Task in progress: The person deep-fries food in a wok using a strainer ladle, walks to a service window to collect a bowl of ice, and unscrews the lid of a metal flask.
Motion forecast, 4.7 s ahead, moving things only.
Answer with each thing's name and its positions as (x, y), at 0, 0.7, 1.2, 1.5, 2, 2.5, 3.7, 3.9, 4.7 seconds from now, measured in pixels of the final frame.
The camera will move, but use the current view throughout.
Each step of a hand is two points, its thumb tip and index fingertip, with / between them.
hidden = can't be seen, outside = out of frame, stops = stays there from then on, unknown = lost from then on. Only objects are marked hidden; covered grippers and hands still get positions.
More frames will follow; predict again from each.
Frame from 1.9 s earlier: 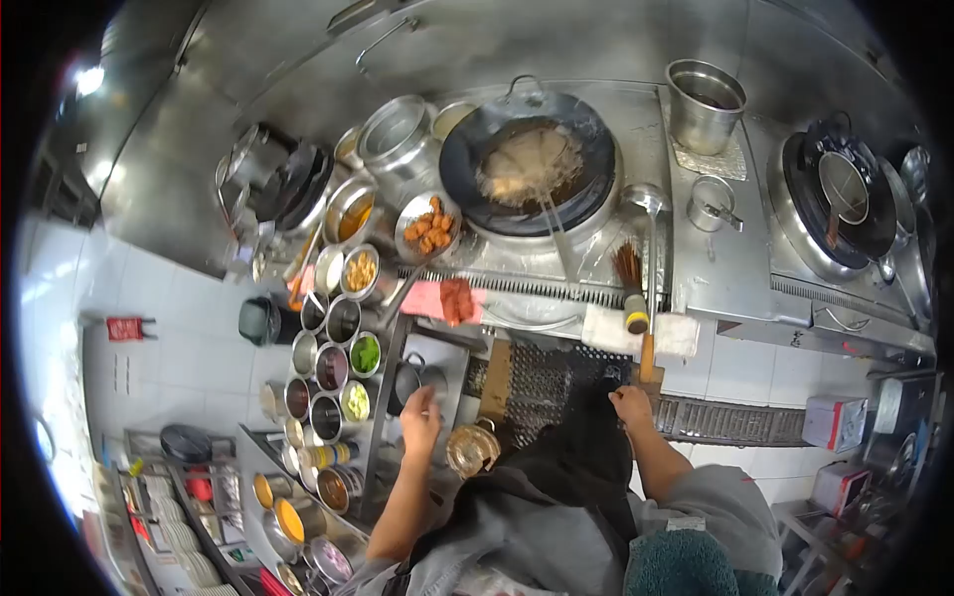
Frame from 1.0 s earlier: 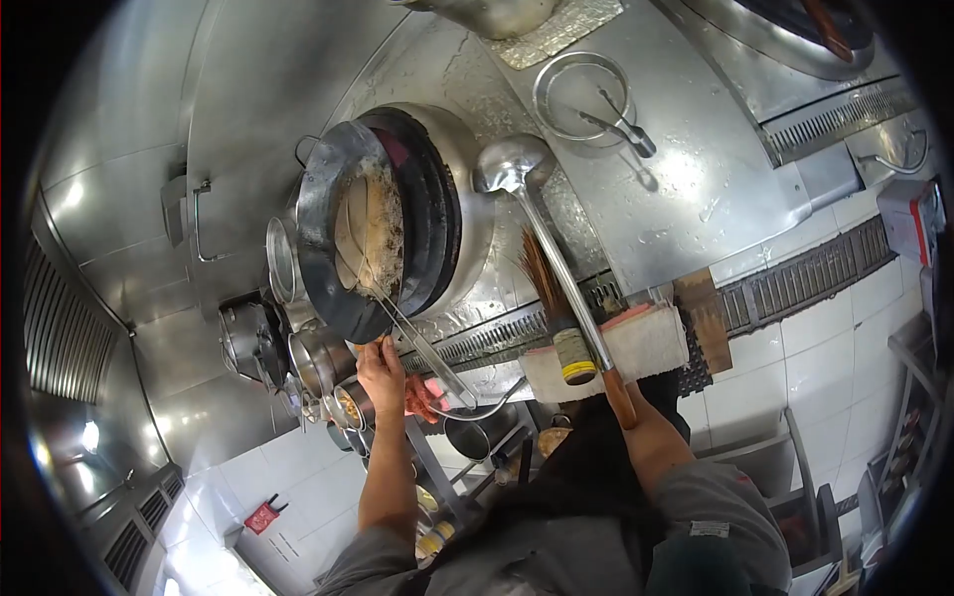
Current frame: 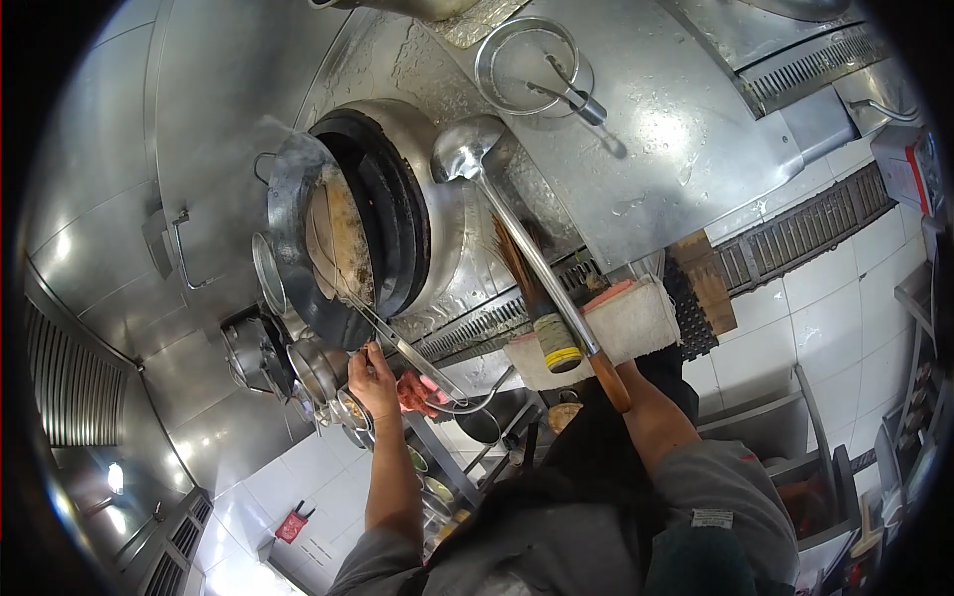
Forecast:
long-handled mesh strainer ladle: (337, 268) (337, 268) (316, 248) (288, 252) (271, 315) (259, 339) (290, 329) (269, 319) (289, 285)
batch of pale golden fried pieces: (344, 235) (344, 235) (344, 235) (344, 235) (312, 294) (305, 343) (284, 364) stops
left hand: (372, 346)/(371, 353) (436, 444)/(435, 433) (498, 435)/(499, 429) (520, 449)/(522, 446) (485, 432)/(487, 428) (497, 438)/(500, 435) (494, 441)/(498, 438) (504, 439)/(507, 435) (509, 446)/(511, 444)
right hand: (597, 322)/(604, 318) (649, 431)/(661, 436) (405, 334)/(376, 306) (374, 362)/(372, 350) (357, 423)/(356, 409) (358, 455)/(347, 427) (372, 432)/(352, 405) (383, 443)/(357, 413) (344, 356)/(326, 337)

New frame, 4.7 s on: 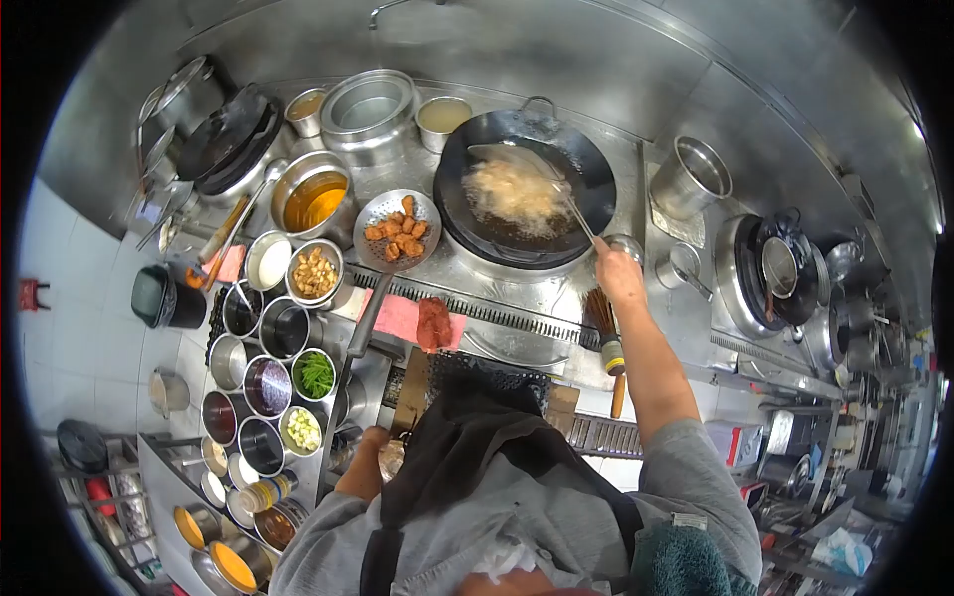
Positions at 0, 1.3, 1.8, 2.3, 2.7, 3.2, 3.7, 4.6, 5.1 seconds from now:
left hand: (392, 439)/(387, 440) (674, 422)/(671, 419) (724, 459)/(722, 454) (733, 564)/(730, 563) (704, 591)/(703, 587) unknown
right hand: (604, 260)/(597, 240) (708, 572)/(706, 571) outside outside outside outside outside unknown

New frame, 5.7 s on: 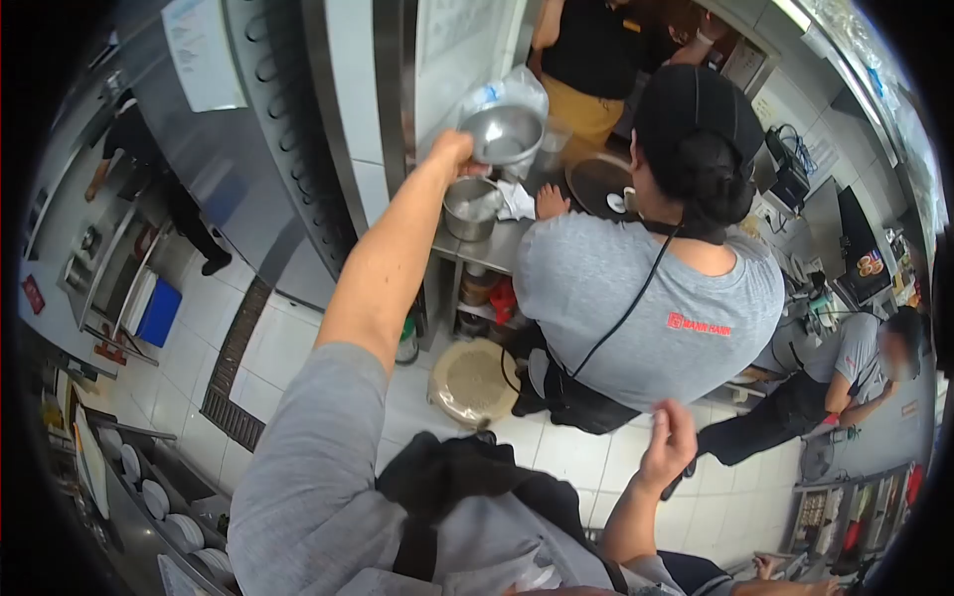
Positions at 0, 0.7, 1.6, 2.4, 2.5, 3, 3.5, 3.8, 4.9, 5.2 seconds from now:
small stainless steel bowl: (499, 137) (572, 53) (586, 58) (609, 18) (609, 18) hidden hidden hidden hidden hidden
left hand: (471, 144)/(478, 142) (561, 75)/(564, 79) (572, 87)/(576, 90) (607, 100)/(608, 103) (602, 126)/(603, 129) (502, 274)/(508, 256) (512, 276)/(513, 254) (504, 263)/(522, 247) stops
right hand: (657, 415)/(664, 402) (675, 327)/(702, 324) (719, 330)/(739, 329) (659, 281)/(670, 269) (653, 287)/(663, 275) (646, 297)/(652, 284) (677, 337)/(695, 326) (665, 349)/(693, 342) (701, 314)/(734, 316) (699, 309)/(732, 301)

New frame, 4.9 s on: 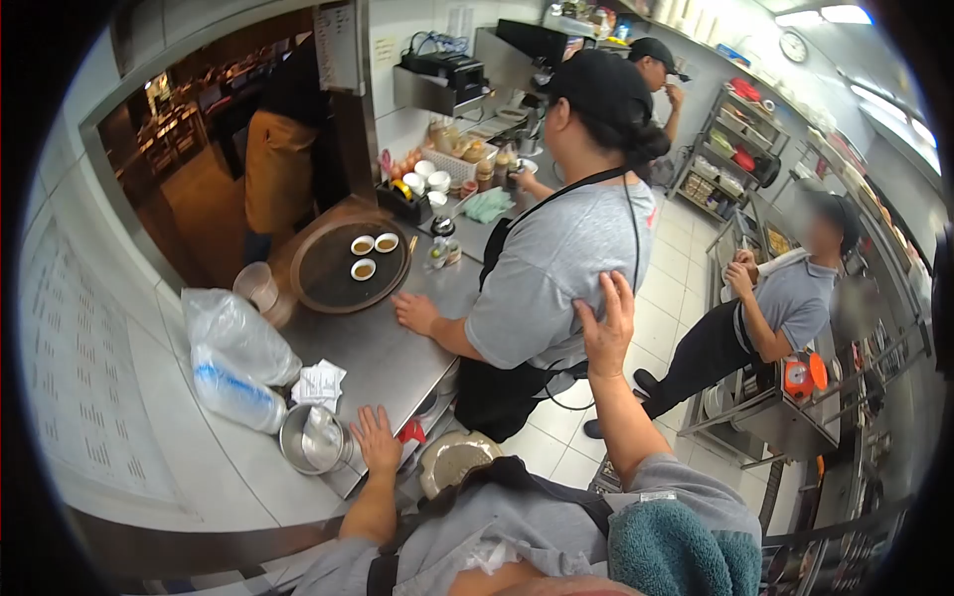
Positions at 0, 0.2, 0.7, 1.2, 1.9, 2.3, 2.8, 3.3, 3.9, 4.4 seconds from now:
left hand: (390, 436)/(379, 408) (393, 436)/(380, 409) (396, 438)/(378, 409) (395, 438)/(377, 409) (399, 439)/(381, 409) (397, 438)/(380, 409) (397, 436)/(377, 410) (390, 435)/(377, 410) (391, 438)/(376, 410) (315, 325)/(316, 321)
right hand: (582, 304)/(608, 277) (578, 305)/(598, 272) (569, 297)/(579, 254) (569, 297)/(587, 250) (583, 315)/(619, 272) (591, 328)/(630, 293) (594, 352)/(627, 314) (587, 350)/(592, 336) (571, 361)/(566, 351) (579, 356)/(573, 345)

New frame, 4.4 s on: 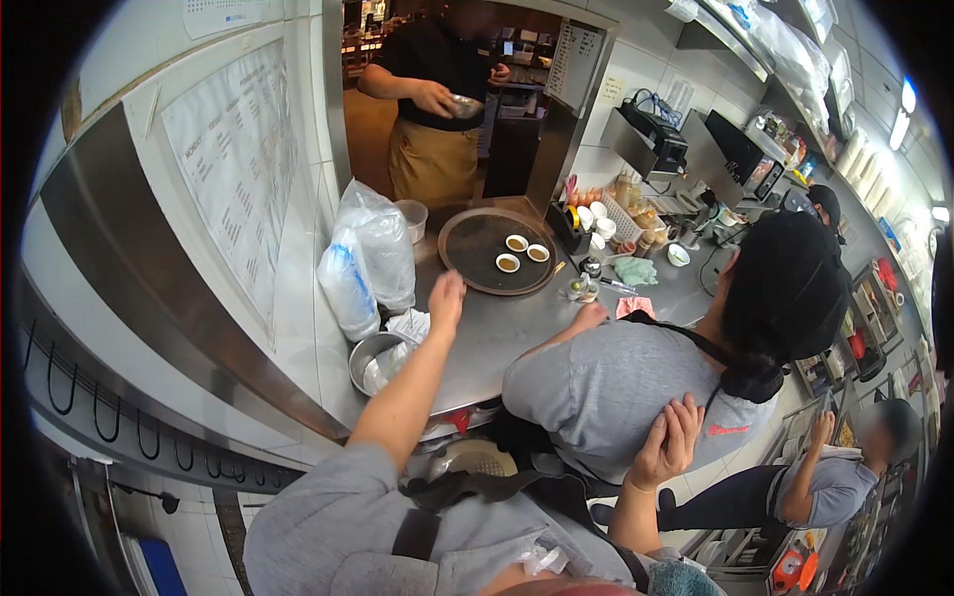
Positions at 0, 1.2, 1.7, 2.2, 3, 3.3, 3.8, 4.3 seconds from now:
small stainless steel bowl: (464, 106) (461, 244) (501, 430) (619, 554) outside outside hidden hidden
left hand: (456, 279)/(456, 277) (448, 259)/(441, 251) (452, 439)/(449, 416) (562, 536)/(574, 523) (736, 595)/(738, 593) outside outside unknown
right hand: (666, 420)/(668, 408) (668, 425)/(669, 417) (642, 493)/(651, 483) outside outside outside outside unknown

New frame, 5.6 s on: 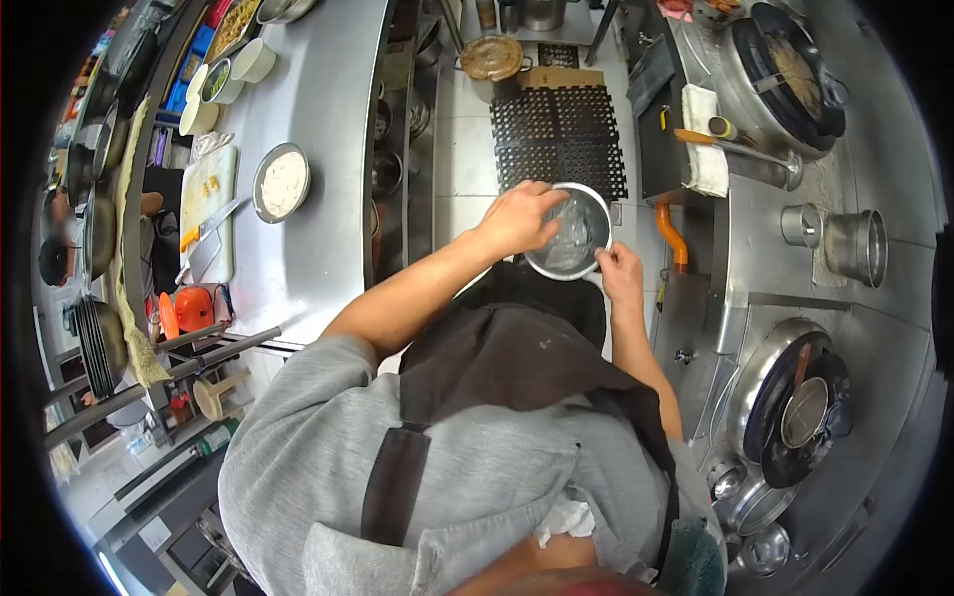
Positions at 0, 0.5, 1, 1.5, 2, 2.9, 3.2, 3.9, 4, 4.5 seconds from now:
small stainless steel bowl: (568, 231) (521, 120) (469, 92) (450, 101) (445, 101) (448, 107) (450, 103) (489, 87) (499, 81) (618, 113)
handful of ice cubes: hidden hidden (412, 94) (372, 120) (372, 120) (372, 120) (372, 120) (372, 120) (372, 120) hidden
handful of ice cubes: hidden hidden hidden hidden (458, 98) (374, 118) (379, 104) (379, 104) (379, 104) hidden
left hand: (554, 223)/(563, 193) (533, 118)/(528, 105) (423, 91)/(410, 89) (393, 119)/(384, 116) (461, 107)/(455, 103) (377, 126)/(366, 125) (410, 108)/(404, 104) (475, 87)/(467, 79) (474, 75)/(467, 69) (477, 194)/(480, 193)
right hand: (598, 252)/(605, 265) (553, 122)/(563, 128) (493, 85)/(500, 88) (473, 95)/(481, 99) (469, 98)/(476, 102) (470, 102)/(479, 107) (473, 99)/(482, 103) (513, 87)/(519, 93) (526, 83)/(531, 89) (638, 136)/(637, 145)

